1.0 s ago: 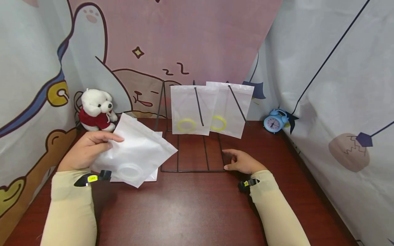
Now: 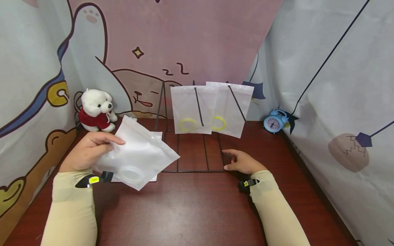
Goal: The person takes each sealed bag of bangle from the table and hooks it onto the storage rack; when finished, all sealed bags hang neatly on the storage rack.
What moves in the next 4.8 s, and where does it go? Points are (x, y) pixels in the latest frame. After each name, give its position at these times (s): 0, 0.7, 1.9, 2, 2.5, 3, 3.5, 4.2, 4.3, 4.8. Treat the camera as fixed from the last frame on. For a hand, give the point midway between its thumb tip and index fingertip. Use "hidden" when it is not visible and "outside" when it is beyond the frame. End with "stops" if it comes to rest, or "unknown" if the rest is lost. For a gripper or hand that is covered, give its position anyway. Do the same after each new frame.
sealed bag with white bangle: (135, 153) (141, 148) (156, 135) (157, 135) (158, 134) (157, 135) (156, 131) (157, 118) (157, 117) (159, 113)
left hand: (121, 144) (127, 140) (143, 136) (145, 138) (152, 148) (153, 149) (153, 145) (150, 138) stops

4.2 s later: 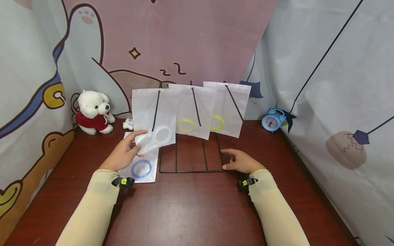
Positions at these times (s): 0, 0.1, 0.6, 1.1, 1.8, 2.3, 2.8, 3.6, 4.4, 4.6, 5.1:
sealed bag with white bangle: (155, 119) (155, 117) (157, 113) (158, 110) stops
sealed bag with blue bangle: (141, 162) (141, 162) (141, 162) (141, 162) (141, 162) (139, 157) (139, 157) (135, 154) (121, 140) (119, 137) (106, 127)
left hand: (148, 139) (148, 138) (145, 138) (134, 141) (127, 155) (128, 156) (129, 157) (128, 152) (116, 141) (112, 139) (98, 134)

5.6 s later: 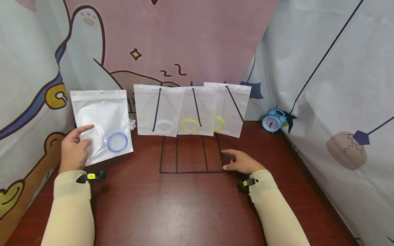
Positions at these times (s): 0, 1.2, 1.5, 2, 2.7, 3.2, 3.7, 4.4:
sealed bag with blue bangle: (103, 126) (118, 135) (121, 139) (136, 146) (139, 152) (141, 152) (145, 147) (151, 133)
left hand: (95, 133) (110, 136) (114, 137) (127, 143) (129, 146) (131, 146) (134, 143) (140, 136)

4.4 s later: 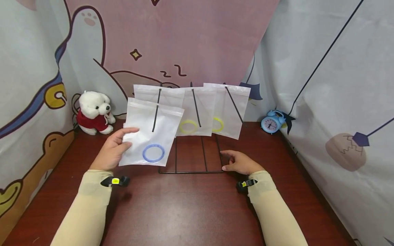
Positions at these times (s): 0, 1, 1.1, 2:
sealed bag with blue bangle: (150, 133) (157, 132) (157, 132) (157, 121)
left hand: (140, 136) (148, 148) (148, 148) (147, 141)

